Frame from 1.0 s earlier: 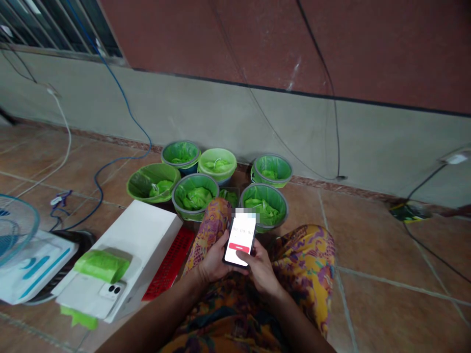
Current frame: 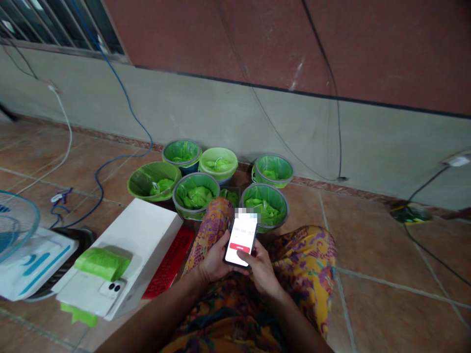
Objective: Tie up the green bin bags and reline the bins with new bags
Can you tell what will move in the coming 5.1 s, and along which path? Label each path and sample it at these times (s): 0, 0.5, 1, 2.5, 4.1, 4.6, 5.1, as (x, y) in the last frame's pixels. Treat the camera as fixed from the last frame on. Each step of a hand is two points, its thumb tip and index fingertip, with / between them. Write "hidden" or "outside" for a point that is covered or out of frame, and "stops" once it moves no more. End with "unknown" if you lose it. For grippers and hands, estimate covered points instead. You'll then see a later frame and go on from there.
black smartphone with lit screen: (241, 239) (242, 240) (242, 240) (126, 228) (81, 238) stops
left hand: (229, 234)/(249, 239) (229, 234)/(249, 239) (229, 234)/(249, 239) (151, 228)/(176, 221) (164, 260)/(169, 254) (166, 255)/(169, 252) (166, 241)/(170, 238)
right hand: (238, 252)/(241, 237) (238, 252)/(241, 238) (239, 251)/(241, 236) (250, 240)/(245, 234) (233, 248)/(230, 245) stops

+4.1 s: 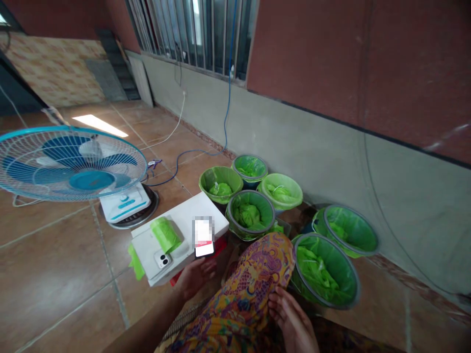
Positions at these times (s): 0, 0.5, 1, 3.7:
left hand: (206, 259)/(211, 255) (208, 253)/(211, 252) (212, 240)/(216, 240) (303, 240)/(302, 237)
right hand: (284, 300)/(277, 291) (283, 300)/(276, 292) (283, 300)/(276, 292) (357, 289)/(358, 293)

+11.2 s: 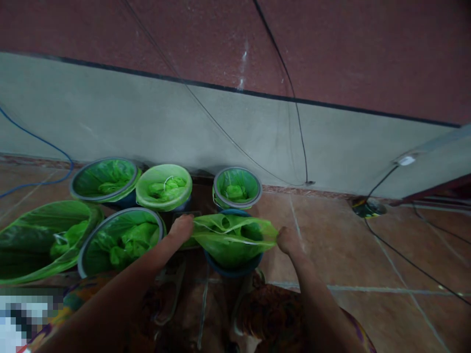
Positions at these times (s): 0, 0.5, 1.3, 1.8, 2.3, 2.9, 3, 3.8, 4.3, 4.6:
left hand: (192, 224)/(193, 223) (211, 235)/(219, 218) (222, 235)/(226, 238) (224, 226)/(223, 231) (230, 229)/(231, 237) (223, 204)/(224, 204) (226, 202)/(226, 203) (238, 239)/(234, 245) (237, 231)/(230, 238) (245, 192)/(245, 194)
right hand: (283, 238)/(280, 238) (252, 233)/(247, 229) unknown

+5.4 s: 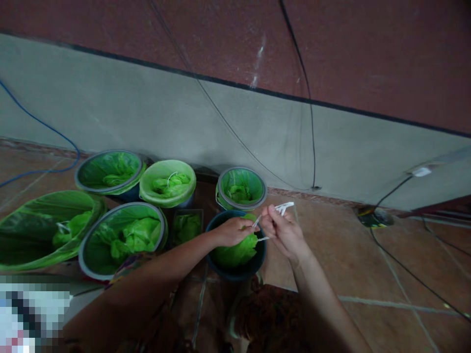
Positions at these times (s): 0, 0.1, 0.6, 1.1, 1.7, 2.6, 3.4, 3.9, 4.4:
left hand: (258, 229)/(258, 235) (257, 225)/(257, 234) (259, 254)/(259, 259) (246, 222)/(245, 229) (248, 224)/(251, 227) (237, 217)/(235, 223) (251, 221)/(247, 228) (246, 216)/(248, 221) (242, 215)/(241, 221)
right hand: (270, 206)/(263, 214) (275, 204)/(268, 207) (275, 200)/(265, 200) (247, 230)/(246, 239) (247, 228)/(246, 224) (258, 223)/(265, 237) (257, 214)/(248, 219) (239, 227)/(241, 215) (241, 226)/(238, 228)

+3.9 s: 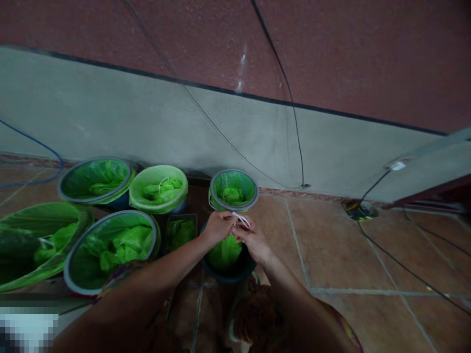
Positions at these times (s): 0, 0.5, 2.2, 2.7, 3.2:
left hand: (237, 217)/(240, 223) (234, 217)/(233, 223) (232, 256)/(234, 233) (234, 228)/(236, 231) (232, 214)/(237, 224)
right hand: (231, 229)/(233, 217) (233, 228)/(231, 230) (234, 243)/(231, 245) (242, 221)/(246, 208) (231, 241)/(226, 223)

